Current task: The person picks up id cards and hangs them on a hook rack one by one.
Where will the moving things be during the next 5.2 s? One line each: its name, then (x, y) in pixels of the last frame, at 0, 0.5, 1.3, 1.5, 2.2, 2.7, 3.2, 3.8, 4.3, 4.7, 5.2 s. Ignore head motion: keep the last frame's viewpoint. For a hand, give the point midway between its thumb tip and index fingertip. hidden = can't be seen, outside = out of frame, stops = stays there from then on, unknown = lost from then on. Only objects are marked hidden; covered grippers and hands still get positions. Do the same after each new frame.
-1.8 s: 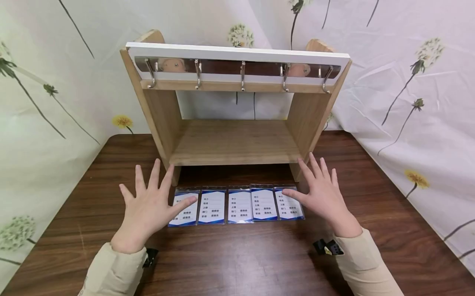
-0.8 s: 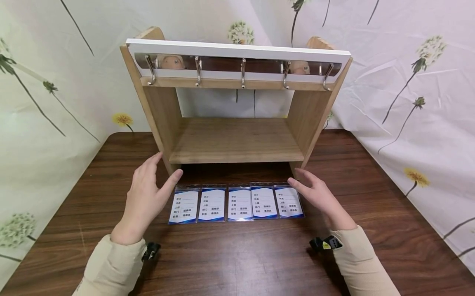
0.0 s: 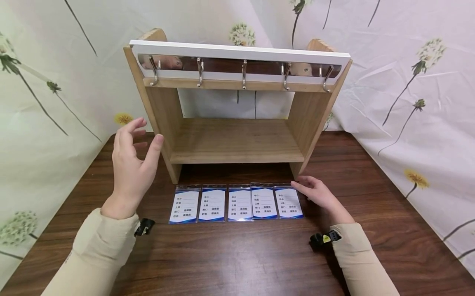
left hand: (144, 127) (137, 100) (124, 52) (127, 48) stops
right hand: (285, 181) (282, 185) (281, 187) (281, 189) (281, 191) (280, 192) (281, 195) (283, 193) (285, 194) (286, 192) (284, 186)

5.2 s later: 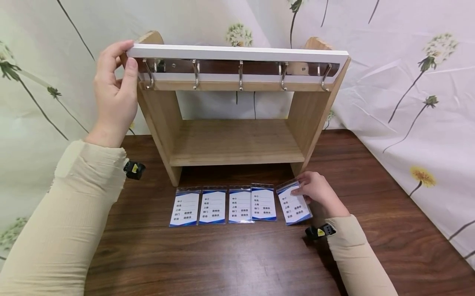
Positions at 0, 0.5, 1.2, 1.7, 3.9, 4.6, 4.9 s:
blue and white ID card: (294, 202) (293, 184) (301, 157) (307, 142) (323, 118) (319, 116) (314, 113)
right hand: (285, 186) (289, 175) (299, 146) (309, 130) (321, 97) (319, 95) (317, 96)

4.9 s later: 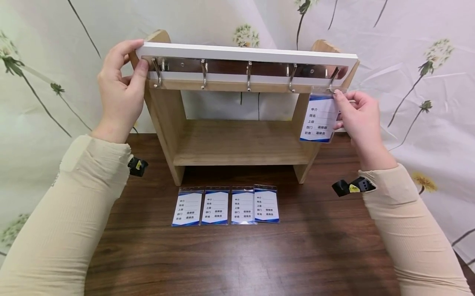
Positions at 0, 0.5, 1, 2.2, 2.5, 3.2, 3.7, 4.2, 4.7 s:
right hand: (325, 98) (324, 102) (326, 119) (280, 168) (270, 177) (261, 188) (262, 194) (263, 196) (266, 191)

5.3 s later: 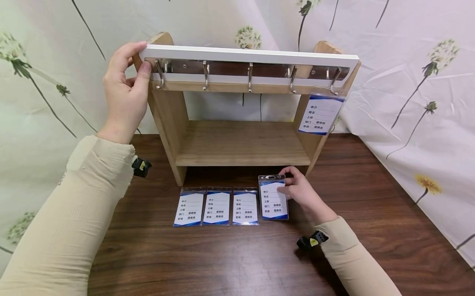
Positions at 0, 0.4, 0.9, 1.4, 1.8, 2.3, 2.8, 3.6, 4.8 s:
blue and white ID card: (273, 198) (275, 193) (279, 180) (286, 166) (290, 156) (291, 142) (291, 125) (291, 121) (286, 115)
right hand: (269, 181) (268, 175) (274, 162) (283, 145) (287, 132) (290, 114) (289, 97) (288, 90) (291, 87)

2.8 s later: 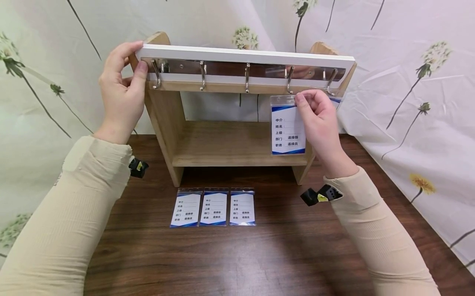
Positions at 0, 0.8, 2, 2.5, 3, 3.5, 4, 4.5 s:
blue and white ID card: (288, 126) (287, 121) (283, 116) stops
right hand: (286, 98) (285, 90) (288, 87) (288, 111) (279, 135) (264, 157) (250, 171) (242, 185)

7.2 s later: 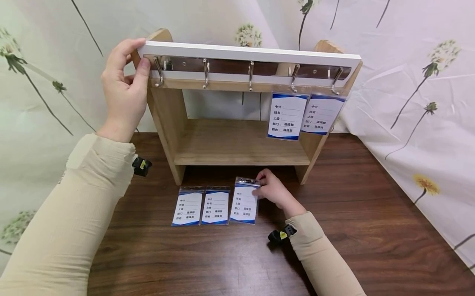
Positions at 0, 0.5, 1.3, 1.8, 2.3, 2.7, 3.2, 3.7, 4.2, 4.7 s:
blue and white ID card: (245, 201) (245, 191) (251, 181) (254, 162) (252, 134) (247, 119) (249, 115) stops
right hand: (245, 186) (241, 177) (247, 161) (252, 138) (252, 109) (247, 94) (243, 87) stops

